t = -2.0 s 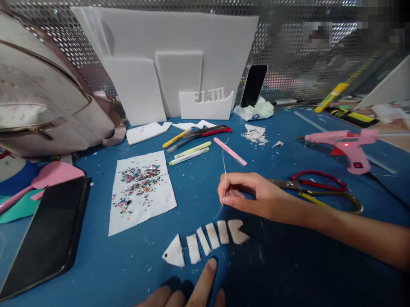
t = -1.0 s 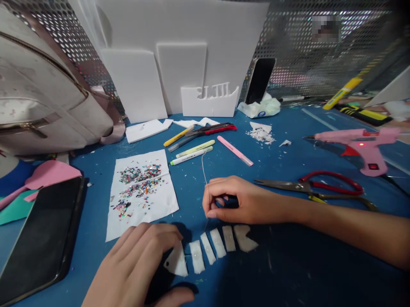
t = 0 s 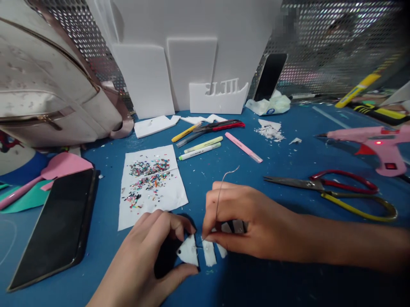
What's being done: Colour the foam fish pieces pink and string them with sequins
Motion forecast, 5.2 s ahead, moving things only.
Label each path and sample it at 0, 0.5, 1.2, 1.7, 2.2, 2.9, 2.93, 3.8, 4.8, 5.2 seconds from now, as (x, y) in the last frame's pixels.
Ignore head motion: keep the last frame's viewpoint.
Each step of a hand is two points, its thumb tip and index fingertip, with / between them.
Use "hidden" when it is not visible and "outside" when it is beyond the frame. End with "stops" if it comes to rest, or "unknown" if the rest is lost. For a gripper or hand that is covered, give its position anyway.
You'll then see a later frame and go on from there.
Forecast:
thin white string: (219, 196) (218, 197) (218, 197) (220, 199) (221, 200) (223, 204) (223, 204) (224, 205) (222, 199) (222, 200)

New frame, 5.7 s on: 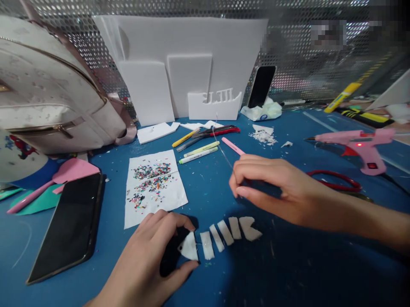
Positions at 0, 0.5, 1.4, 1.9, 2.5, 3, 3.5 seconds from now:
thin white string: (224, 153) (248, 185) hidden hidden hidden hidden hidden
pink marker pen: (234, 148) (234, 148) (237, 182) (196, 230) (194, 233) (199, 236) (204, 225)
left hand: (190, 255)/(189, 233) (206, 259)/(203, 228) (193, 256)/(187, 236) (195, 255)/(187, 238) (194, 254)/(184, 240) (195, 255)/(190, 241) (195, 255)/(190, 240)
right hand: (238, 191)/(242, 200) (284, 193)/(290, 198) (218, 218)/(220, 222) (190, 255)/(197, 259) (192, 251)/(197, 260) (195, 254)/(198, 260) (194, 252)/(195, 255)

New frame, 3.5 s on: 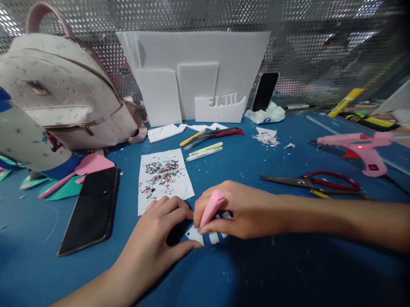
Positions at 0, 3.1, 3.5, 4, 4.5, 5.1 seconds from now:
pink marker pen: (211, 210) (233, 172) (223, 174) (240, 182) (231, 191) (221, 206)
left hand: (202, 239)/(197, 227) (197, 243)/(216, 240) (203, 246)/(218, 242) (213, 264)/(217, 238) (210, 262)/(215, 238) (209, 260)/(215, 237)
right hand: (202, 233)/(203, 236) (235, 178)/(240, 182) (228, 176)/(221, 176) (229, 176)/(225, 176) (218, 207)/(217, 216) (210, 219)/(216, 226)

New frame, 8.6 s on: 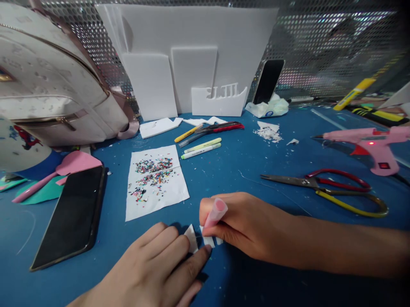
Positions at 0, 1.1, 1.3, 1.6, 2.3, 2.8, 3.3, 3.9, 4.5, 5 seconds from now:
pink marker pen: (215, 214) (219, 208) (219, 206) (219, 201) (220, 204) (225, 207) (229, 209) (230, 229) (228, 209) (225, 196)
left hand: (200, 276)/(209, 249) (200, 273)/(210, 247) (198, 273)/(210, 246) (198, 275)/(209, 246) (199, 273)/(209, 247) (198, 273)/(210, 247) (197, 274)/(211, 246) (197, 273)/(209, 245) (186, 253)/(199, 243) (198, 230)/(204, 231)
right hand: (202, 226)/(214, 238) (204, 227)/(215, 233) (205, 225)/(212, 231) (205, 222)/(211, 230) (207, 224)/(213, 230) (209, 225)/(217, 230) (215, 229)/(222, 233) (220, 248)/(231, 252) (212, 236)/(210, 238) (210, 221)/(215, 225)

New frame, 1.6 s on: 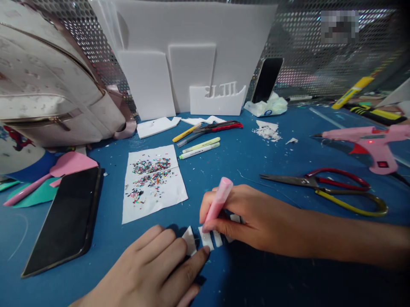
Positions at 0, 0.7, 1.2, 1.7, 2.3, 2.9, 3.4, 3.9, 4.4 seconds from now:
pink marker pen: (218, 202) (219, 205) (223, 208) (228, 211) (229, 232) (227, 211) (224, 198) (227, 198) (227, 195)
left hand: (196, 280)/(208, 249) (197, 278)/(208, 249) (196, 278)/(208, 250) (195, 279)/(209, 249) (195, 278)/(208, 248) (184, 257)/(198, 246) (196, 233)/(203, 234) (196, 230)/(207, 235) (193, 230)/(205, 233)
right hand: (203, 225)/(210, 232) (205, 226)/(212, 233) (208, 228)/(216, 232) (214, 232)/(221, 236) (219, 252)/(230, 256) (211, 239)/(209, 241) (209, 223)/(214, 228) (215, 219)/(214, 232) (217, 217)/(216, 226)

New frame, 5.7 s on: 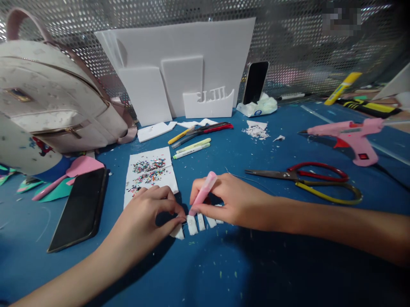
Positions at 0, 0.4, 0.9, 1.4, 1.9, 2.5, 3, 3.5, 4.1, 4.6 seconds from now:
left hand: (181, 214)/(186, 221) (180, 215)/(185, 221) (179, 216)/(185, 222) (178, 216)/(184, 222) (178, 219)/(184, 226) (182, 225)/(185, 231) (178, 227)/(189, 225) unknown

